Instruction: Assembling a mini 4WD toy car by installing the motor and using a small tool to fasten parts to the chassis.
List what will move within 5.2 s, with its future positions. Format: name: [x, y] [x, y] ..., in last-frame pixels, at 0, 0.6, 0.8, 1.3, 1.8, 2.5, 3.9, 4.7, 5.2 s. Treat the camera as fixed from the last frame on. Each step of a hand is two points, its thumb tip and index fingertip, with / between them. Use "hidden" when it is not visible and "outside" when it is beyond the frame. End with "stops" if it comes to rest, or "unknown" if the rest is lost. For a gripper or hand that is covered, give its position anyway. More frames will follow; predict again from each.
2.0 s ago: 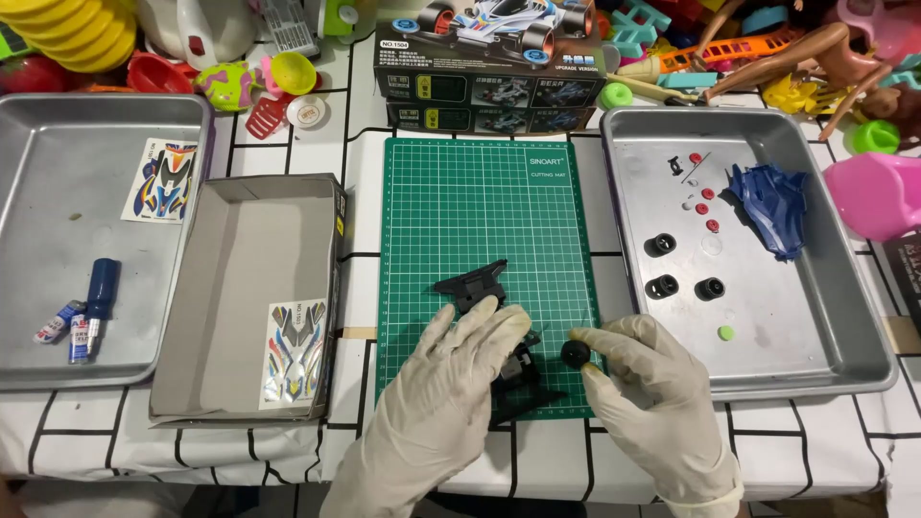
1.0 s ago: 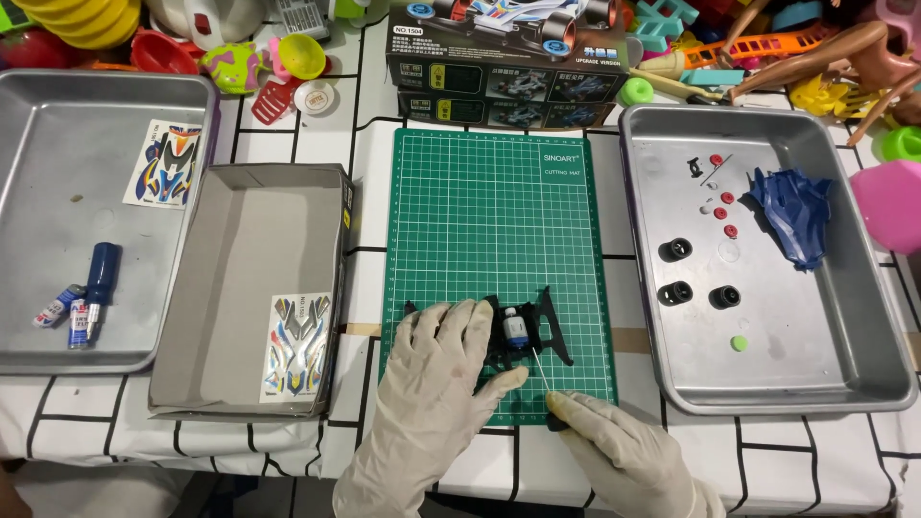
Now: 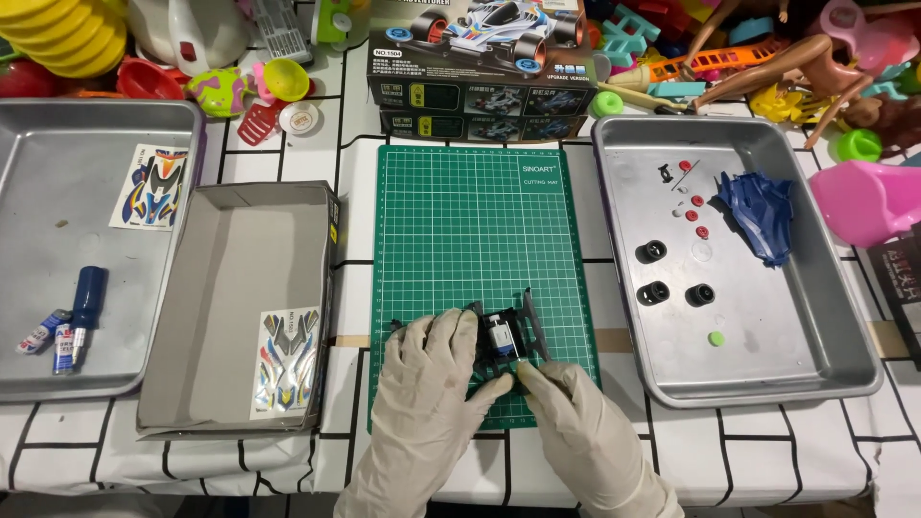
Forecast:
black wheel with attached axle: [535, 402] [521, 379] stops
small green gear: [715, 338] [715, 338] [715, 338] [721, 334] [580, 297] [507, 312] [507, 310] hidden hidden
left hand: [509, 378]/[466, 316] [509, 380]/[464, 314] [506, 382]/[467, 315] [509, 385]/[468, 316] [500, 387]/[468, 316] [500, 380]/[468, 320] [528, 380]/[467, 311] [528, 391]/[505, 380] [524, 390]/[505, 375]
right hand: [535, 391]/[523, 363] [538, 385]/[524, 362] [538, 399]/[532, 362] [722, 340]/[715, 328] [586, 319]/[576, 297] [514, 312]/[508, 315] stops

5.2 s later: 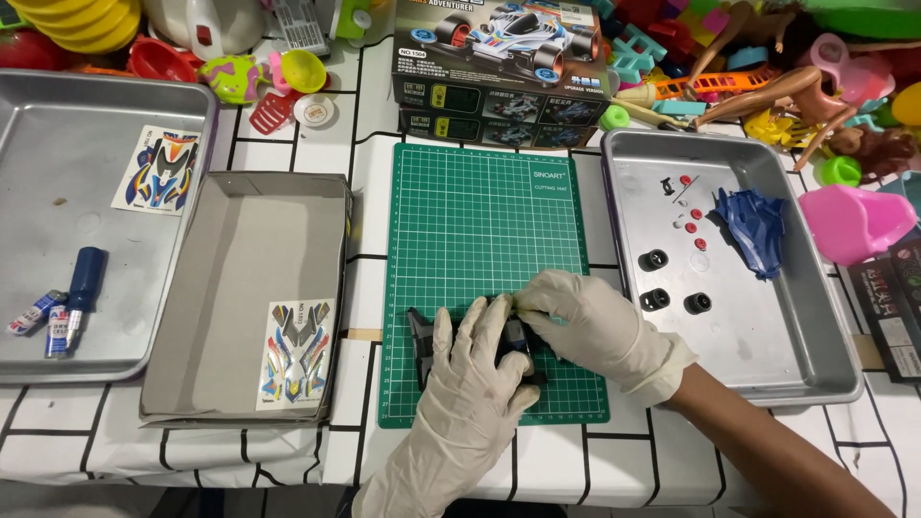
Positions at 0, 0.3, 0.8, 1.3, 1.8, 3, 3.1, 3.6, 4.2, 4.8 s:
black wheel with attached axle: [535, 380] [535, 380] [534, 378] [536, 381] [538, 381] [550, 369] [552, 369] [549, 368] [545, 359] [541, 354]
left hand: [535, 387]/[518, 372] [531, 384]/[519, 371] [514, 371]/[510, 333] [534, 312]/[519, 310] [533, 290]/[503, 307] [506, 306]/[498, 320] [528, 318]/[515, 305] [520, 381]/[510, 314] [523, 388]/[509, 319] [568, 408]/[487, 323]
right hand: [527, 306]/[519, 312] [529, 305]/[535, 328] [567, 377]/[557, 358] [540, 383]/[536, 360] [542, 385]/[536, 361] [562, 382]/[557, 341] [571, 389]/[569, 341] [544, 382]/[561, 358] [543, 373]/[561, 364] [626, 368]/[632, 356]

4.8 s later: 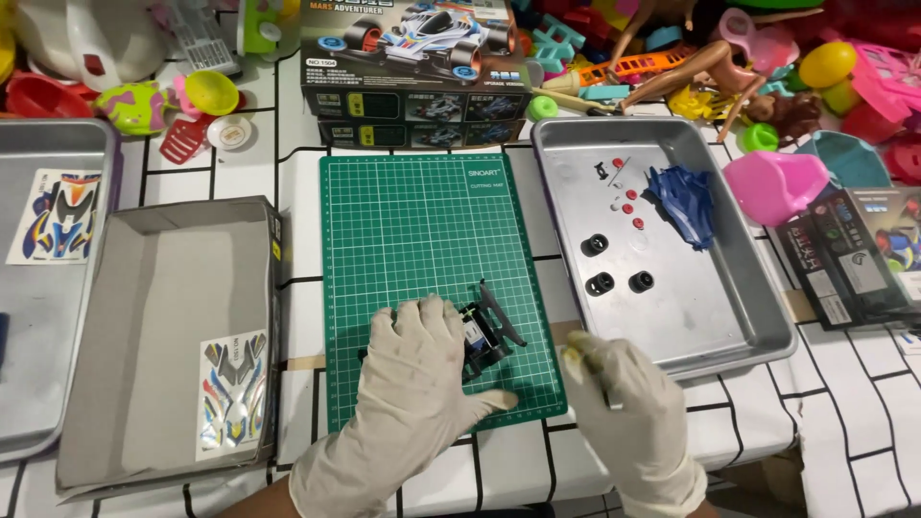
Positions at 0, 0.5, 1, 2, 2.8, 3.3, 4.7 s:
black toy car chassis with motor: [446, 342] [446, 349] [440, 374] [449, 383] [449, 375] [447, 380] [436, 343]
black wheel with attached axle: [491, 357] [486, 379] hidden hidden hidden hidden [484, 372]
small green gear: hidden hidden hidden [492, 367] [486, 357] [481, 355] [481, 319]
black toy wheel: [600, 283] [603, 281] [509, 321] [496, 344] [490, 338] [477, 337] [479, 307]
left hand: [524, 406]/[434, 333] [502, 404]/[450, 320] [496, 432]/[470, 339] [495, 422]/[468, 348] [471, 443]/[457, 343] [465, 416]/[457, 313] [453, 407]/[420, 290]
right hand: [571, 360]/[575, 347] [611, 293]/[605, 273] [517, 339]/[509, 314] [505, 357]/[495, 335] [506, 353]/[489, 328] [464, 411]/[470, 317] [632, 279]/[640, 255]

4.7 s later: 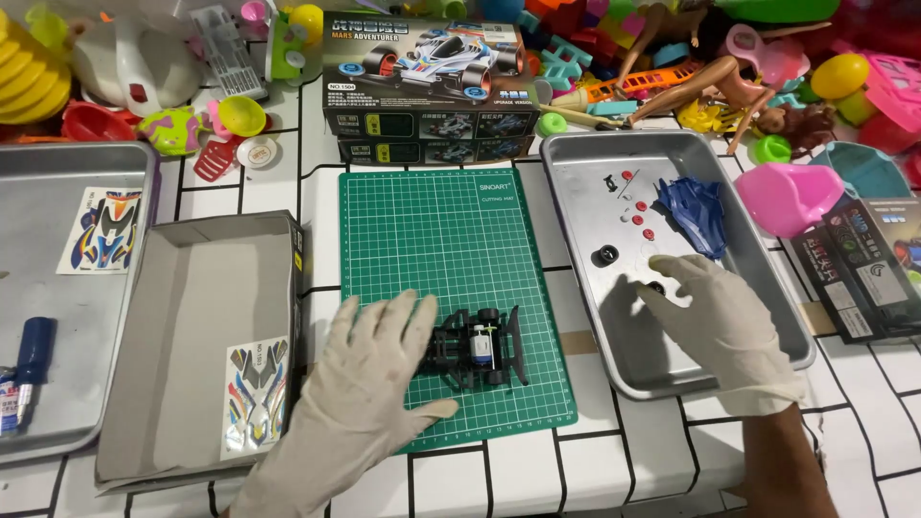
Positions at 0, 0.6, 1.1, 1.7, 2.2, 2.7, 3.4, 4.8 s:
black wheel with attached axle: [492, 378] [476, 395] stops
small green gear: [489, 327] [501, 351] stops
black toy wheel: [488, 315] [507, 342] stops
black toy wheel: [655, 291] hidden hidden hidden hidden [511, 416] [485, 365] [478, 386]
thin metal axle: [627, 184] [627, 184] hidden hidden hidden [486, 382] [460, 365] [471, 403]
left hand: [462, 412]/[430, 298] [402, 341]/[430, 294] [442, 474]/[428, 393] [524, 490]/[518, 429] [483, 456]/[482, 400] [470, 395]/[472, 400] [438, 399]/[443, 361] [451, 429]/[458, 432]
right hand: [639, 288]/[647, 265] [694, 261]/[661, 262] [642, 186]/[648, 192] [630, 178]/[640, 171] [637, 172]/[644, 184] [478, 422]/[494, 429] [494, 374]/[489, 338] [489, 405]/[495, 390]

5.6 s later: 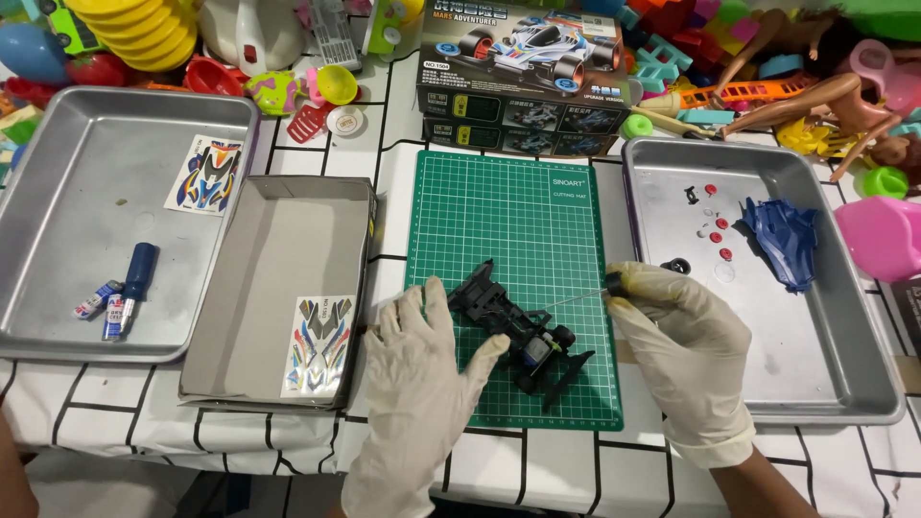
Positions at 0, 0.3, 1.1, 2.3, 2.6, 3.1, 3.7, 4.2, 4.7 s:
black toy car chassis with motor: [517, 331] [521, 335] [487, 375] [503, 380] [505, 387] [509, 358] [500, 364] [501, 360] [483, 320]
black wheel with attached axle: [527, 383] [531, 388] [458, 420] hidden hidden [474, 399] [478, 406] [483, 404] [532, 331]
small green gear: [555, 345] [560, 350] [519, 424] hidden hidden [530, 397] [527, 404] [524, 394] [511, 288]
black toy wheel: [563, 335] [567, 341] [533, 423] [527, 402] [531, 411] [542, 393] [539, 401] [537, 390] [506, 277]
black toy wheel: [617, 283] [614, 284] [588, 323] [552, 327] [552, 333] [546, 318] [527, 314] [518, 309] hidden
thin metal axle: [581, 296] [577, 291] [535, 328] hidden hidden hidden hidden hidden hidden
left hand: [504, 333]/[429, 282] [507, 335]/[449, 308] [466, 355]/[451, 329] [502, 374]/[492, 350] [513, 378]/[495, 353] [490, 346]/[483, 332] [455, 334]/[439, 350] [493, 334]/[534, 300] [463, 300]/[400, 314]
right hand: [614, 308]/[630, 281] [609, 311]/[644, 253] [588, 351]/[594, 301] [556, 342]/[552, 307] [555, 352]/[553, 318] [564, 330]/[563, 316] [558, 333]/[536, 303] [650, 304]/[697, 236] [714, 268]/[730, 222]

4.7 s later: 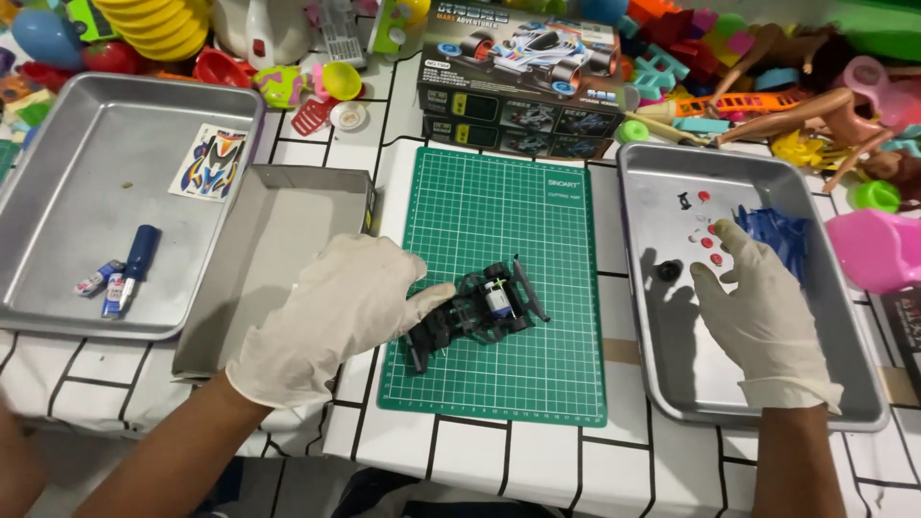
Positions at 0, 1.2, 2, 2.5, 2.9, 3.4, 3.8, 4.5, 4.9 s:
black toy car chassis with motor: [472, 312] [485, 338] [497, 337] [497, 338] [495, 338] [502, 346] [497, 338] [497, 329] [498, 322]
black toy wheel: hidden hidden [504, 379] [505, 378] [504, 379] [510, 388] [506, 380] [516, 370] [530, 366]
black toy wheel: [668, 270] [676, 264] [560, 298] [546, 314] [539, 314] [543, 318] [539, 319] [539, 307] [542, 292]
left hand: [453, 291]/[391, 303] [495, 422]/[499, 305] [515, 414]/[492, 315] [524, 412]/[494, 315] [532, 394]/[492, 320] [512, 384]/[496, 324] [527, 407]/[489, 320] [464, 376]/[474, 283] [463, 292]/[463, 276]
right hand: [701, 271]/[719, 227] [683, 280]/[678, 258] [563, 313]/[562, 295] [549, 327]/[545, 309] [546, 319]/[543, 303] [549, 327]/[543, 312] [547, 335]/[539, 314] [539, 340]/[542, 294] [516, 369]/[542, 270]

